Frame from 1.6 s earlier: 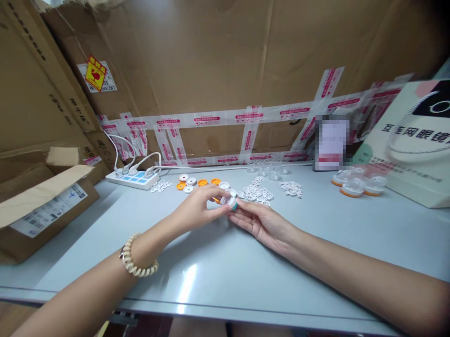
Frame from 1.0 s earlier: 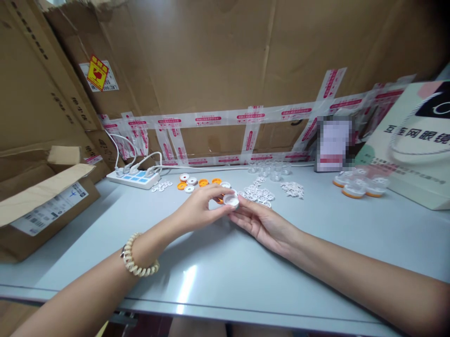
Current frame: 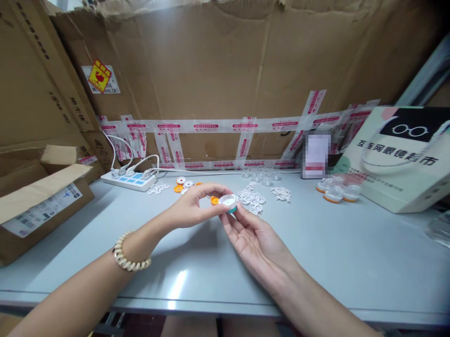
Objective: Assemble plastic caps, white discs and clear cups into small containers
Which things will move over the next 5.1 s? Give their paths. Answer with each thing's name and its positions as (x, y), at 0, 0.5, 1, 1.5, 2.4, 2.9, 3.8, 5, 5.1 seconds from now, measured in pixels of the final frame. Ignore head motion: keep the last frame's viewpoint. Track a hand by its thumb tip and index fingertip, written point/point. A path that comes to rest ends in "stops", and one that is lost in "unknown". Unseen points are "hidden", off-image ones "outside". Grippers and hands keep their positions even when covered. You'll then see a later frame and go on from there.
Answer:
teal plastic cap: (232, 209) (229, 205) (226, 202) (226, 203) (224, 198) stops
round white disc insert: (228, 201) (226, 197) (225, 192) (226, 193) (224, 191) stops
left hand: (231, 207)/(235, 197) (226, 206)/(234, 191) (223, 193)/(230, 183) (223, 194)/(230, 184) (224, 194)/(228, 184) (223, 194)/(228, 186) (224, 192)/(229, 180) stops
right hand: (237, 203)/(233, 195) (234, 202)/(233, 197) (234, 203)/(230, 199) (233, 202)/(229, 198) (233, 199)/(227, 195) (232, 197)/(227, 195) (232, 195)/(228, 192) stops

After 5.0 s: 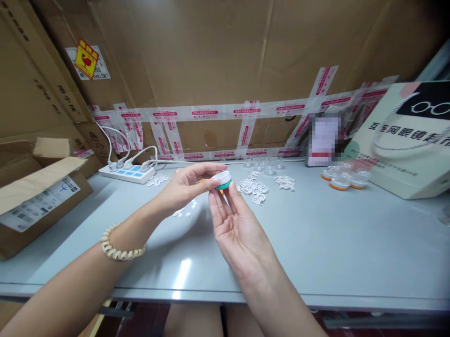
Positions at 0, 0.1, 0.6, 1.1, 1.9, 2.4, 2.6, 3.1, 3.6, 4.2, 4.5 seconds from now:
teal plastic cap: (224, 184) (224, 184) (224, 191) (221, 197) (221, 202) (223, 201) (225, 200) (226, 187) (227, 203) (228, 202) (231, 202)
round white disc insert: (221, 178) (221, 178) (220, 185) (216, 192) (216, 196) (220, 197) (224, 195) (221, 180) (221, 201) (222, 200) (224, 198)
left hand: (222, 182)/(227, 169) (221, 183)/(227, 170) (221, 191)/(226, 182) (214, 199)/(227, 187) (215, 203)/(223, 193) (222, 206)/(231, 194) (224, 206)/(231, 192) (220, 190)/(226, 173) (220, 209)/(222, 204) (223, 206)/(225, 198) (224, 206)/(228, 193)
right hand: (231, 182)/(227, 180) (231, 182)/(226, 180) (230, 188)/(225, 184) (225, 192)/(221, 191) (226, 195)/(221, 196) (228, 197)/(221, 195) (231, 194)/(225, 195) (232, 182)/(227, 175) (228, 197)/(223, 199) stops

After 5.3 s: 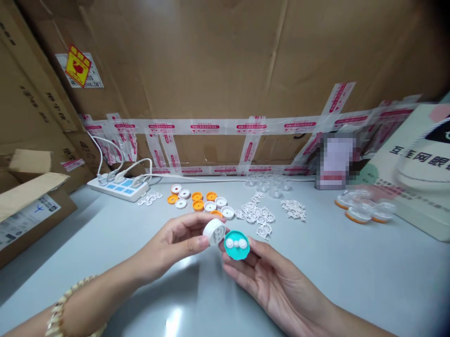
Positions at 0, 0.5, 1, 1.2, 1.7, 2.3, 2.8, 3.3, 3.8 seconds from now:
round white disc insert: (214, 232) (219, 234) (220, 235) (221, 236) (223, 236) (223, 235) (223, 235) (224, 235) (223, 240)
left hand: (211, 239)/(223, 223) (219, 243)/(225, 226) (221, 245)/(223, 225) (221, 246)/(225, 225) (223, 245)/(227, 227) (222, 242)/(226, 226) (223, 241)/(226, 227) (224, 242)/(225, 227) (225, 248)/(223, 232)
right hand: (246, 239)/(234, 238) (243, 238)/(232, 236) (242, 237)/(233, 234) (241, 236)/(234, 235) (240, 237)/(233, 237) (238, 234)/(229, 235) (238, 235)/(229, 234) (238, 234)/(228, 234) (236, 238)/(226, 239)

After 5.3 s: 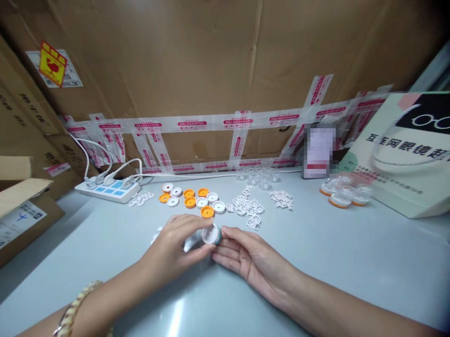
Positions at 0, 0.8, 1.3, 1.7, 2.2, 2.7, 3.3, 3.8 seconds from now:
teal plastic cap: (218, 235) (215, 253) stops
round white disc insert: (211, 235) (213, 246) stops
white plastic holder frame: hidden hidden hidden hidden (212, 193) (191, 178) (200, 193) (201, 195)
left hand: (210, 244)/(215, 227) (208, 257)/(221, 233) (210, 245)/(214, 229) (202, 239)/(208, 228) (213, 203)/(220, 205) (193, 185)/(194, 192) (200, 198)/(201, 205) (200, 200)/(201, 208)
right hand: (220, 228)/(216, 232) (301, 169)/(298, 169) (261, 190)/(253, 190) (257, 190)/(254, 195) (214, 192)/(211, 194) (225, 212)/(225, 204) (234, 208)/(228, 210) (222, 202)/(217, 198)

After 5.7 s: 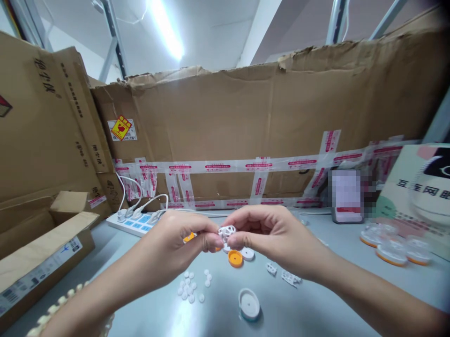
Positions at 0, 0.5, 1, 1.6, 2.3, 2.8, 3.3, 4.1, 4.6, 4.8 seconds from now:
teal plastic cap: (249, 315) (249, 315) (249, 315) (249, 315) (249, 315) (249, 315) (249, 315) (249, 315) (251, 309) (249, 298)
round white disc insert: (249, 303) (249, 303) (249, 303) (249, 303) (249, 303) (249, 303) (249, 303) (249, 303) (251, 299) (247, 289)
white plastic holder frame: (226, 233) (229, 232) (236, 243) (233, 224) (235, 224) (246, 236) (246, 240) (247, 237) (249, 268) (246, 271)
small white lattice basket piece: (228, 229) (231, 229) (238, 239) (234, 223) (237, 223) hidden hidden hidden hidden hidden
small white lattice basket piece: hidden hidden hidden hidden (263, 248) (262, 229) (250, 238) (248, 235) hidden hidden
left hand: (222, 237)/(230, 252) (228, 248)/(232, 244) (230, 245)/(229, 249) (228, 231)/(233, 230) (236, 227)/(236, 222) (250, 238)/(244, 238) (250, 240)/(242, 238) (253, 251)/(242, 243) (253, 326)/(247, 292) (249, 303)/(246, 284)
right hand: (225, 241)/(223, 235) (220, 244)/(229, 236) (226, 249)/(233, 244) (257, 262)/(251, 259) (268, 257)/(259, 257) (258, 240)/(243, 228) (253, 244)/(238, 233) (243, 247)/(251, 239) (253, 272)/(242, 271) (250, 272)/(239, 272)

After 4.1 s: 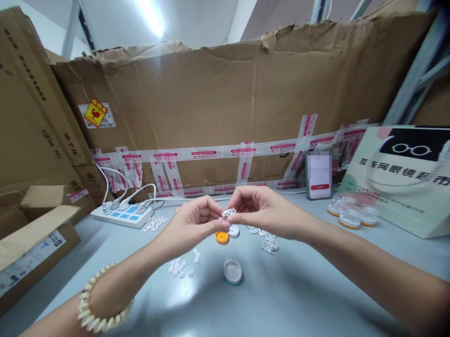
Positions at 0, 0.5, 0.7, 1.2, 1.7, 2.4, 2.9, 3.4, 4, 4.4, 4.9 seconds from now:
teal plastic cap: (233, 280) (234, 277) (232, 268) hidden hidden hidden hidden hidden hidden hidden hidden
round white disc insert: (233, 271) (234, 269) (231, 261) (231, 257) (232, 257) (231, 258) (235, 260) (235, 259) (233, 236) (235, 237) (236, 241)
white plastic holder frame: (228, 214) (231, 242) (229, 245) (231, 250) (232, 251) (230, 253) (234, 253) (235, 253) (233, 225) (235, 225) (235, 230)
clear plastic cup: hidden hidden hidden hidden hidden hidden (273, 202) (273, 199) (236, 212) (237, 224) (238, 232)
left hand: (233, 225)/(224, 220) (235, 289)/(231, 263) (233, 271)/(230, 257) (237, 268)/(229, 256) (234, 267)/(229, 258) (239, 270)/(232, 258) (239, 272)/(229, 265) (240, 271)/(232, 262) (244, 250)/(239, 241) (247, 253)/(242, 242) (250, 258)/(239, 253)
right hand: (224, 223)/(232, 215) (234, 245)/(226, 245) (232, 245)/(223, 247) (234, 253)/(232, 251) (238, 256)/(236, 258) (238, 257)/(234, 259) (268, 200)/(276, 196) (270, 202)/(271, 195) (240, 212)/(238, 201) (240, 228)/(233, 218) (242, 237)/(239, 229)

